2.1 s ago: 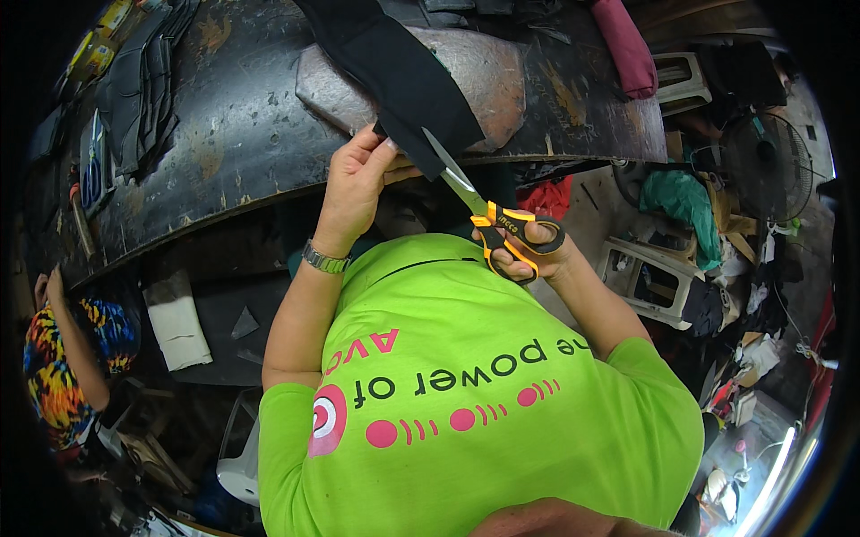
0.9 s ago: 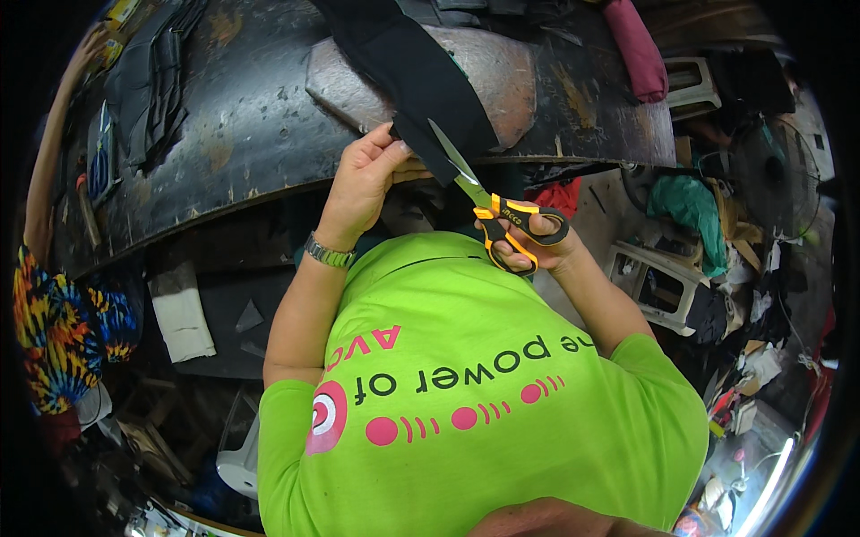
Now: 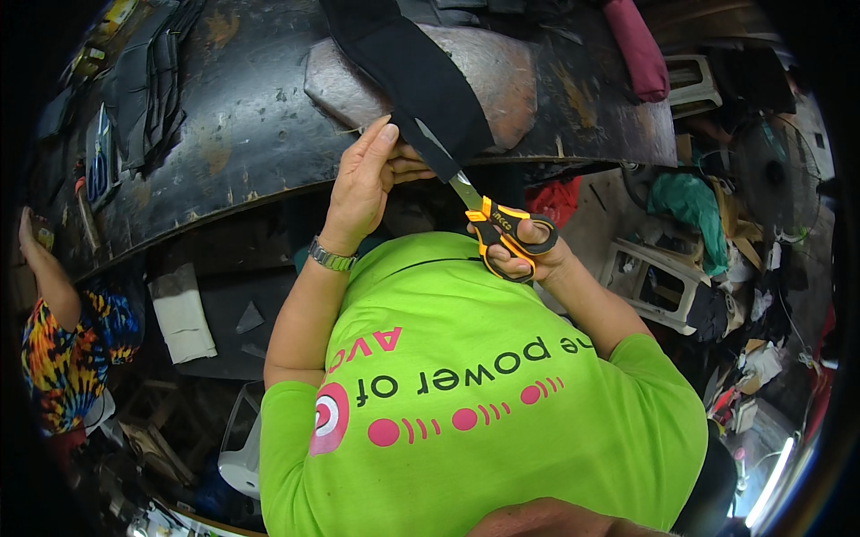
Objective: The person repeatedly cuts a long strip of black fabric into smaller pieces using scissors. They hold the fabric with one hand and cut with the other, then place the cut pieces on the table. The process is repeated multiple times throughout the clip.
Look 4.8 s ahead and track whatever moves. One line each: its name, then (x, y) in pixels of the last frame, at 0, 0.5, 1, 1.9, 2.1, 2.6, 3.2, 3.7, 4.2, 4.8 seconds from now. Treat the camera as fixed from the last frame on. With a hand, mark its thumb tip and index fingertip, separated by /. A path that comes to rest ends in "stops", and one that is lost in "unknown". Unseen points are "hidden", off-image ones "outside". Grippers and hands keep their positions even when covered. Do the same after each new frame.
orange and black scissors: (484, 212) (484, 215) (490, 207) (496, 199) (495, 199) (489, 204) stops
long black fabric strip: (394, 51) (392, 51) (387, 48) (371, 47) (367, 45) (382, 50) (390, 53) stops
left hand: (385, 129)/(418, 121) (385, 131)/(415, 121) (388, 133)/(419, 121) (397, 136)/(422, 129) (399, 136)/(415, 124) (389, 143)/(408, 131) stops
right hand: (533, 219)/(469, 226) (529, 226)/(472, 227) (542, 217)/(474, 221) (544, 209)/(486, 209) (545, 207)/(483, 208) (543, 213)/(477, 215) stops

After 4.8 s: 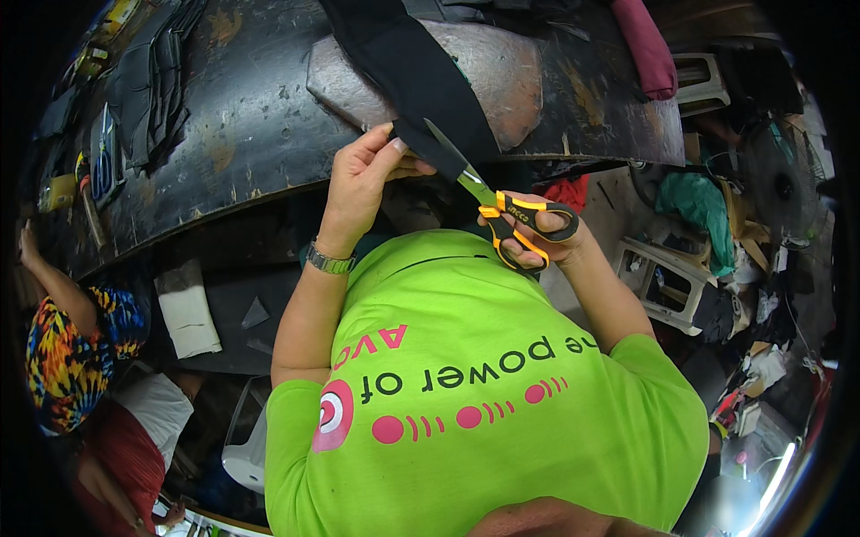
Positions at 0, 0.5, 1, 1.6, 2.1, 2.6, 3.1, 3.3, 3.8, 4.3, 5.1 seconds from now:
orange and black scissors: (497, 205) (491, 205) (478, 201) (479, 198) (579, 103) (590, 92) (599, 97) (599, 97) (599, 97) (599, 97) (600, 109)
left hand: (400, 141)/(421, 131) (397, 140)/(419, 129) (398, 141)/(419, 127) (399, 141)/(415, 128) (398, 146)/(401, 118) (414, 155)/(415, 135) (414, 184)/(417, 172) (411, 199)/(406, 195) (411, 226)/(401, 223) (414, 151)/(396, 123) (397, 146)/(397, 125)
right hand: (551, 217)/(482, 219) (546, 214)/(476, 217) (531, 207)/(468, 209) (511, 215)/(477, 200) (572, 140)/(579, 107) (581, 100)/(575, 64) (458, 150)/(438, 115) (456, 148)/(437, 114) (455, 149)/(436, 115) (460, 153)/(447, 115) (614, 144)/(610, 112)

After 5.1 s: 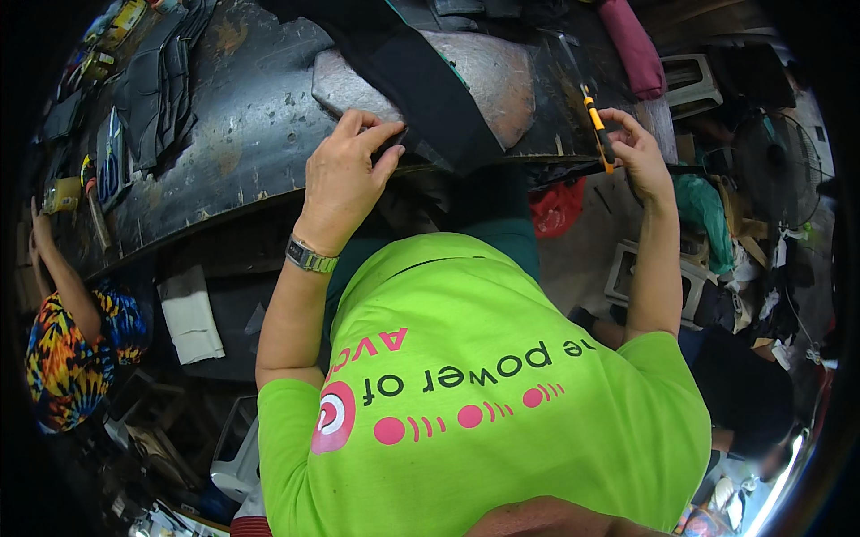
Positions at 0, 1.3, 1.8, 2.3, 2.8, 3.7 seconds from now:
orange and black scissors: (591, 110) (475, 188) (471, 190) (545, 137) (588, 92) (588, 92)
long black fabric strip: (387, 54) (394, 60) (389, 51) (401, 70) (430, 124) (449, 153)
left hand: (398, 149)/(397, 129) (379, 136)/(378, 132) (334, 71)/(317, 50) (373, 54)/(359, 53) (398, 113)/(367, 65) (365, 104)/(377, 82)
right hand: (606, 144)/(602, 114) (523, 185)/(478, 186) (502, 199)/(475, 186) (559, 180)/(552, 138) (512, 80)/(524, 51) (386, 68)/(394, 86)

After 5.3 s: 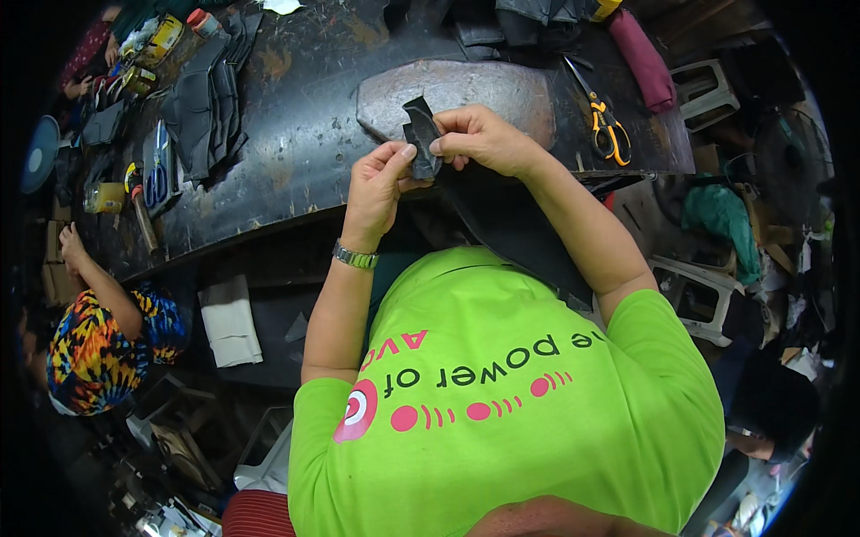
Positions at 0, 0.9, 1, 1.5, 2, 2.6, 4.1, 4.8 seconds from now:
orange and black scissors: (598, 110) (598, 110) (598, 110) (598, 112) (539, 190) (499, 215) (480, 215) (483, 221)
long black fabric strip: (486, 204) (493, 206) (492, 180) (484, 162) (478, 140) (484, 156) (483, 166) (484, 172)
left hand: (407, 147)/(419, 151) (412, 160)/(419, 157) (391, 150)/(394, 142) (391, 147)/(397, 138) (397, 140)/(405, 129) (397, 145)/(405, 130) (387, 152)/(394, 138) (385, 152)/(389, 140)
right hand: (431, 148)/(444, 156) (471, 177)/(482, 168) (522, 146)/(535, 142) (612, 142)/(620, 136) (582, 230)/(531, 199) (554, 223)/(504, 238) (530, 220)/(483, 241) (533, 228)/(484, 246)

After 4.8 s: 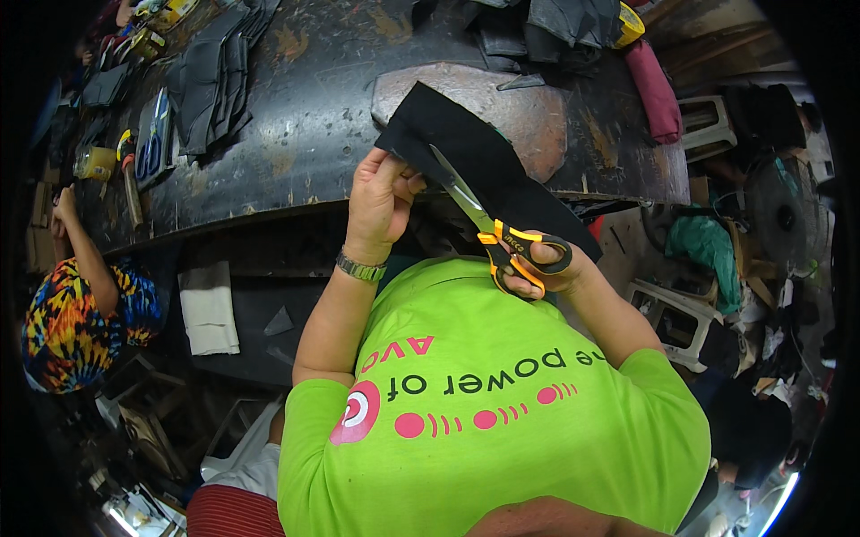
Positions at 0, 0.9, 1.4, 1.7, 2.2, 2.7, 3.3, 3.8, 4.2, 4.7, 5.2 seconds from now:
orange and black scissors: (494, 234) (484, 216) (582, 147) (610, 142) stops
long black fabric strip: (500, 184) (489, 185) (491, 204) (494, 203) (491, 225) outside outside outside outside hidden hidden
long black fabric strip: (204, 63) (204, 63) (204, 63) (204, 63) (204, 63) (204, 63) (216, 62) (475, 108) (426, 88) (388, 106) (424, 91)
left hand: (398, 151)/(404, 139) (419, 170)/(430, 155) (410, 161)/(418, 156) (405, 161)/(418, 156) (369, 165)/(385, 149) (371, 171)/(386, 159) (214, 69)/(185, 75) (377, 164)/(384, 135) (339, 104)/(343, 69) (396, 206)/(417, 213) (415, 188)/(431, 191)
right hand: (540, 245)/(487, 257) (523, 237)/(472, 238) (581, 177)/(584, 173) (608, 174)/(626, 165) (566, 257)/(475, 207) outside (445, 159)/(441, 120) (494, 84)/(510, 54) (546, 95)/(543, 78) (480, 199)/(462, 187) (479, 225)/(490, 195)

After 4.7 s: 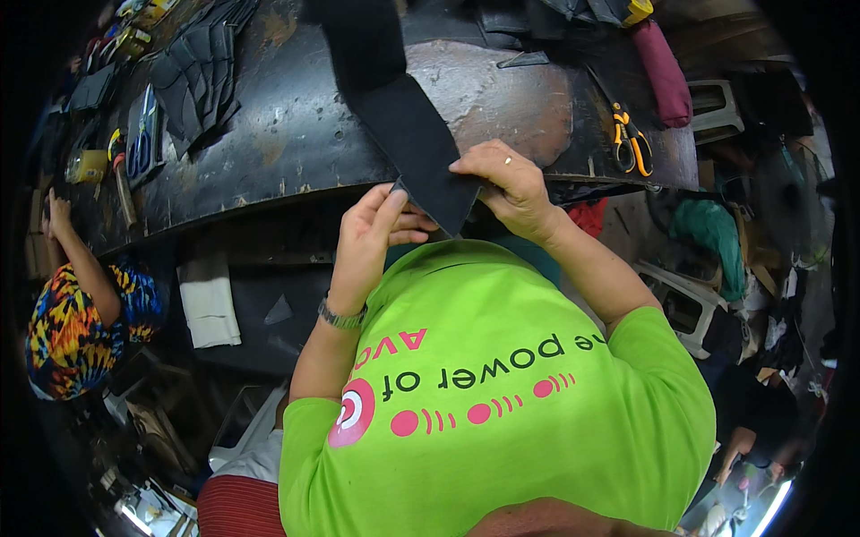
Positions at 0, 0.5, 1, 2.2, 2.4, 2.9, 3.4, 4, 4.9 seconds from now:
orange and black scissors: (621, 121) (621, 121) (621, 121) (620, 121) (619, 120) (630, 153) (531, 216) stops
long black fabric strip: (380, 87) (418, 70) (420, 69) (407, 63) (410, 60) (412, 51) (422, 54) (419, 52) (428, 56)
left hand: (392, 192)/(415, 198) (412, 173)/(429, 175) (441, 176)/(453, 176) (447, 158)/(449, 147) (447, 148)/(450, 137) (444, 123)/(449, 110) (441, 123)/(446, 111) (442, 126)/(447, 115) (447, 141)/(459, 129)
right hand: (480, 183)/(461, 170) (480, 212)/(491, 179) (471, 197)/(482, 187) (626, 137)/(636, 128) (625, 144)/(637, 141) (631, 202)/(603, 172) (580, 241)/(517, 237) (582, 240)/(517, 236) (586, 233)/(518, 235)

